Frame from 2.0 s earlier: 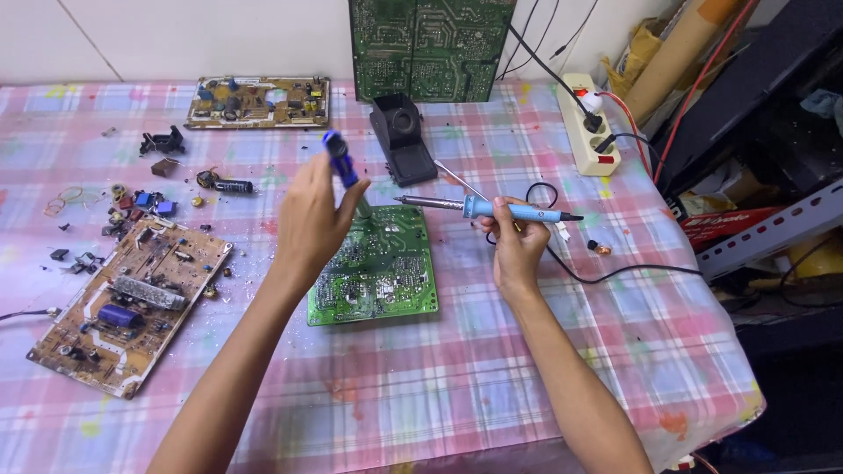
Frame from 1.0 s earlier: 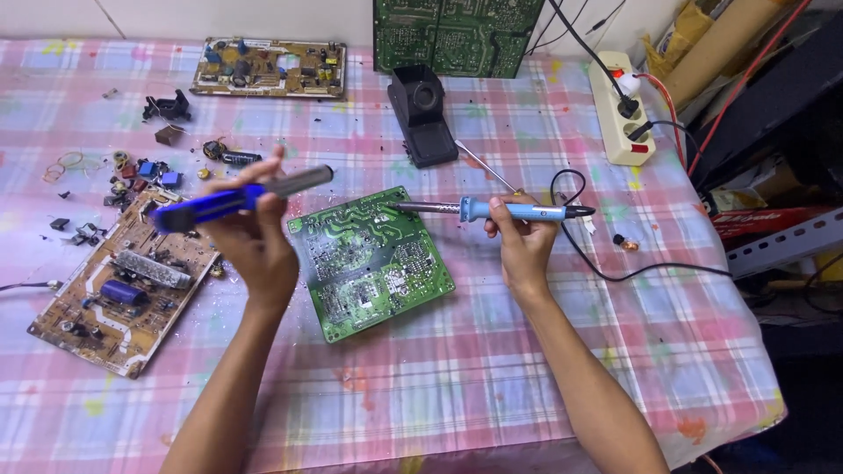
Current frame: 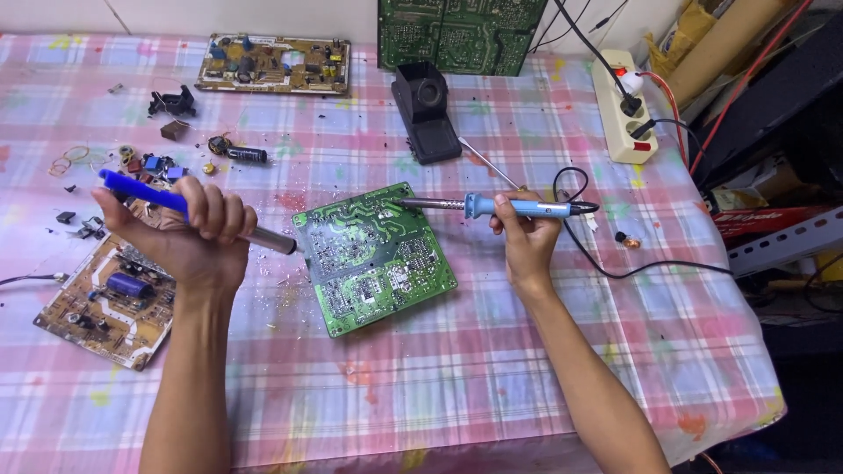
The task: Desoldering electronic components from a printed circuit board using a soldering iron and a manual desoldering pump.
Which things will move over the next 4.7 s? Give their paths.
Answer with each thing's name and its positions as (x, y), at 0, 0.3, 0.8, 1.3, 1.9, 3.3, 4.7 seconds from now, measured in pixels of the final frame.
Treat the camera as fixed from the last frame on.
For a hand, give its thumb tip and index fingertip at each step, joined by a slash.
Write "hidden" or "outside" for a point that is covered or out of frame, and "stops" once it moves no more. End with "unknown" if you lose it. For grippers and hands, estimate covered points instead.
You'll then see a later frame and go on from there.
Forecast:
blue desoldering pump: (198, 212) (180, 211) (233, 192) (222, 188) (235, 196) (278, 201) (277, 199)
small green circuit board: (375, 258) (375, 258) (375, 258) (377, 259) (393, 250) stops
left hand: (101, 198)/(197, 226) (144, 200)/(150, 201) (257, 179)/(234, 166) (249, 191)/(236, 174) (250, 186)/(235, 174) (293, 196)/(283, 180) (294, 196)/(283, 181)

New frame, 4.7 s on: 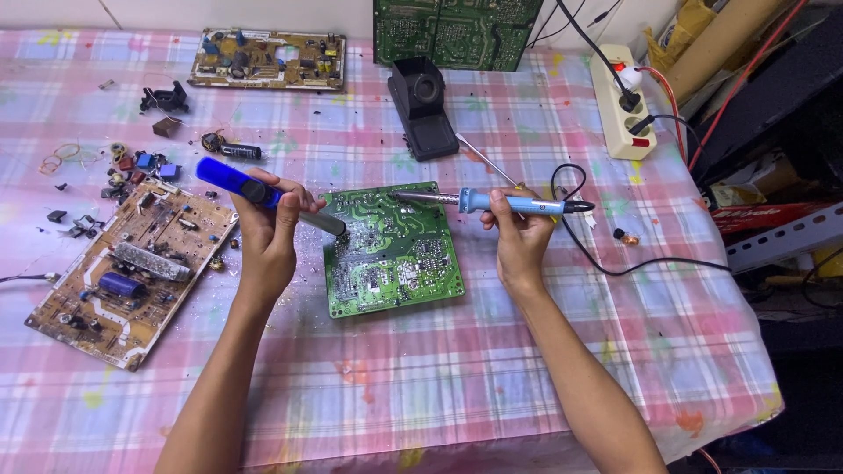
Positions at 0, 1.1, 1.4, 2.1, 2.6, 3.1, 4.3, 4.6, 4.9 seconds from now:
light blue soldering iron: (482, 200) (481, 200) (453, 147) (402, 107) (401, 107) (391, 115) (392, 113) stops
left hand: (288, 195)/(277, 179) (289, 195)/(278, 181) (302, 197)/(291, 185) (306, 201)/(296, 196) stops
right hand: (494, 190)/(495, 193) (491, 188)/(490, 191) (443, 143)/(452, 147) (391, 109)/(395, 112) (384, 111)/(400, 113) (379, 127)/(384, 120) (379, 125)/(385, 124) (379, 122)/(388, 125) (369, 113)/(396, 119)

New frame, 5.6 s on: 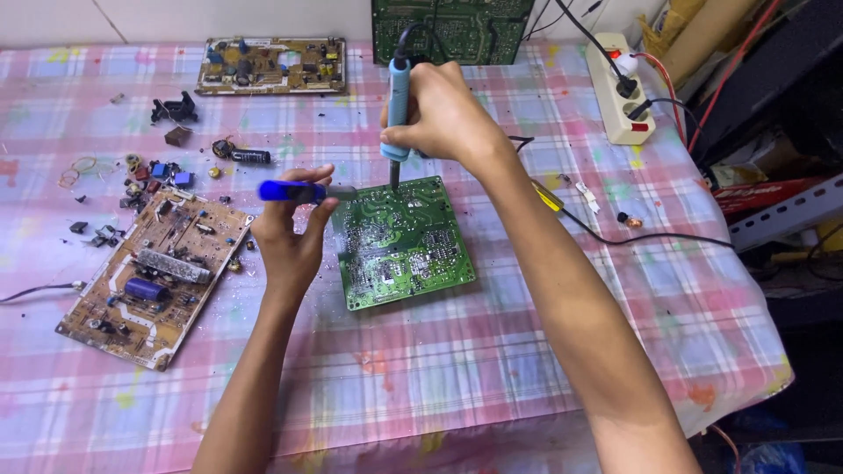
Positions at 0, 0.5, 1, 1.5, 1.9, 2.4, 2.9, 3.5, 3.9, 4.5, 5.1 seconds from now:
blue desoldering pump: (310, 192) (330, 193) (337, 194) (353, 189) (406, 141) (260, 173) (240, 227) (248, 226) (219, 232) (300, 224) (302, 226)
light blue soldering iron: (396, 118) (407, 111) (456, 129) (526, 133) (547, 147) (534, 166) (493, 179) (485, 174) (483, 175) (459, 137) (412, 108)
left hand: (335, 197)/(315, 173) (354, 202)/(333, 181) (355, 201)/(338, 184) (371, 199)/(357, 180) (424, 157)/(419, 137) (287, 165)/(271, 153) (200, 236)/(254, 242) (215, 210)/(211, 207) (206, 222)/(180, 235) (317, 217)/(304, 213) (321, 219)/(313, 216)
right hand: (383, 138)/(388, 133) (391, 123)/(404, 120) (443, 129)/(451, 121) (524, 121)/(528, 119) (551, 134)/(554, 135) (537, 152)/(540, 152) (494, 169)/(499, 167) (487, 167)/(490, 164) (484, 167)/(488, 165) (454, 128)/(458, 132) (397, 127)/(400, 111)

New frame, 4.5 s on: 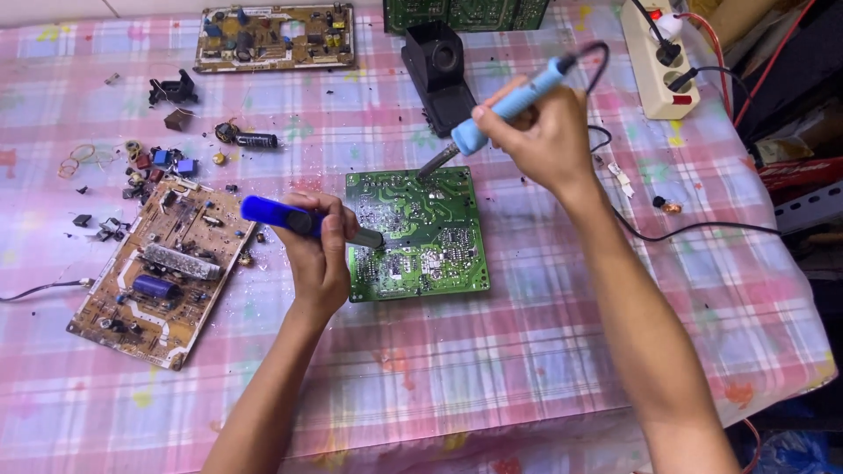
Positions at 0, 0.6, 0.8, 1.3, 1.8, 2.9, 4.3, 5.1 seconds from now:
light blue soldering iron: (487, 121) (436, 90) (431, 86) (428, 86) (426, 84) (511, 165) (508, 172) (507, 174)
left hand: (331, 216)/(317, 211) (335, 217)/(327, 215) (336, 219)/(328, 214) (338, 221)/(328, 216) (338, 221)/(327, 215) (344, 213)/(331, 193) (340, 211)/(324, 193) (338, 212)/(322, 193)
right hand: (481, 112)/(486, 116) (418, 113)/(422, 94) (416, 107)/(419, 96) (409, 108)/(417, 96) (410, 103)/(417, 95) (516, 151)/(519, 153) (513, 159)/(516, 162) (510, 161)/(514, 161)

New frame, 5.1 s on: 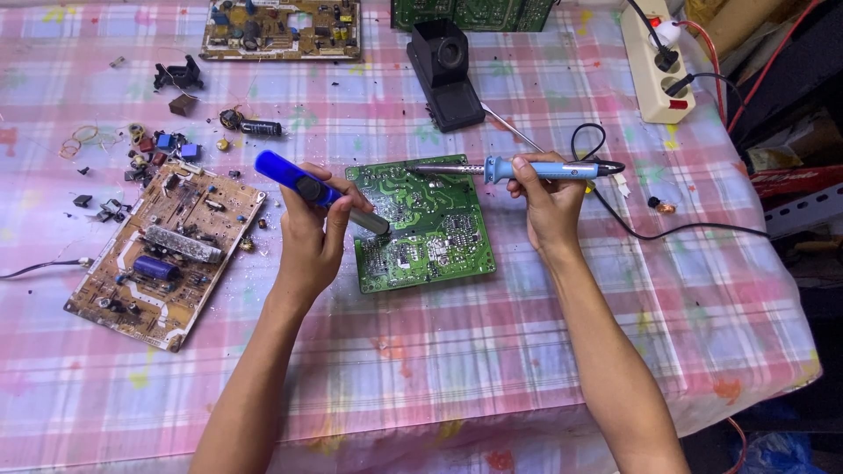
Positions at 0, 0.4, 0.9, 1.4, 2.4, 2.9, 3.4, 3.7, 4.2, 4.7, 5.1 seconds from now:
light blue soldering iron: (510, 170) (509, 169) (510, 170) (512, 170) (498, 144) (436, 83) (434, 94) (486, 129) (471, 119) (513, 163) (521, 164)
right hand: (514, 157)/(517, 157) (514, 157)/(517, 158) (514, 158)/(517, 159) (517, 157)/(520, 157) (491, 133)/(498, 132) (424, 82)/(428, 94) (414, 97)/(421, 99) (480, 128)/(482, 119) (459, 114)/(460, 111) (516, 154)/(515, 155) (528, 148)/(528, 153)

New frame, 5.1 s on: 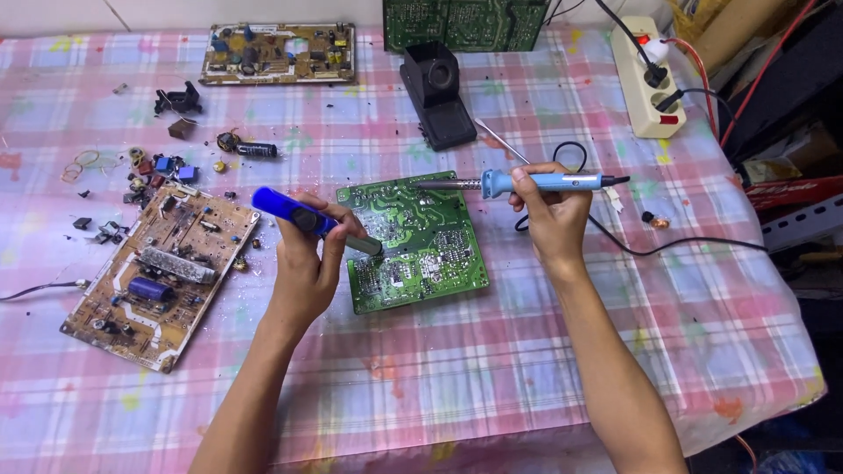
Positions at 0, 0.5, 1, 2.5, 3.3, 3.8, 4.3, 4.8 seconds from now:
blue desoldering pump: (319, 222) (318, 222) (316, 221) (328, 246) (344, 246) stops
light blue soldering iron: (508, 183) (502, 186) (437, 107) (547, 177) (539, 186) (542, 191) (532, 196) (531, 195)
left hand: (342, 224)/(328, 208) (343, 226)/(328, 209) (333, 222)/(325, 210) (355, 249)/(334, 228) (369, 252)/(355, 234) stops
right hand: (514, 168)/(515, 172) (504, 172)/(506, 180) (425, 110)/(430, 111) (546, 177)/(556, 168) (550, 177)/(551, 173) (556, 177)/(554, 178) (545, 180)/(542, 184) (544, 182)/(541, 185)

